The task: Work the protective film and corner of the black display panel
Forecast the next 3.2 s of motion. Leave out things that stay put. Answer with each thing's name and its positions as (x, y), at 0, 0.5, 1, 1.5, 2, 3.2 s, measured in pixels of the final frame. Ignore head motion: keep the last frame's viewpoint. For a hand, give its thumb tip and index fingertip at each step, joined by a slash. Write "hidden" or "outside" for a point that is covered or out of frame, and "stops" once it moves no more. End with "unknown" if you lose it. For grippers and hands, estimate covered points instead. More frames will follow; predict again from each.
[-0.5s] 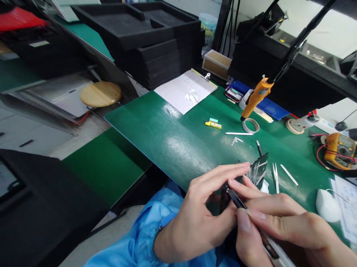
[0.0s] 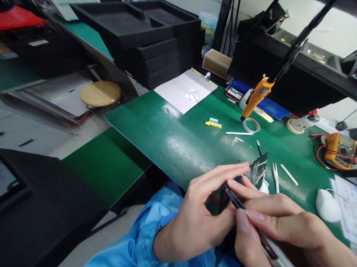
black display panel with protective film: (247, 180) (247, 180) (247, 180) (249, 187) stops
left hand: (243, 207)/(255, 169) (242, 205)/(254, 168) (242, 206)/(253, 170) (249, 210)/(261, 181) (248, 210)/(261, 183) (245, 207)/(257, 182)
right hand: (241, 207)/(249, 231) (235, 207)/(245, 229) (234, 206)/(244, 228) (244, 214)/(248, 227) (244, 219)/(243, 226) (236, 207)/(234, 216)

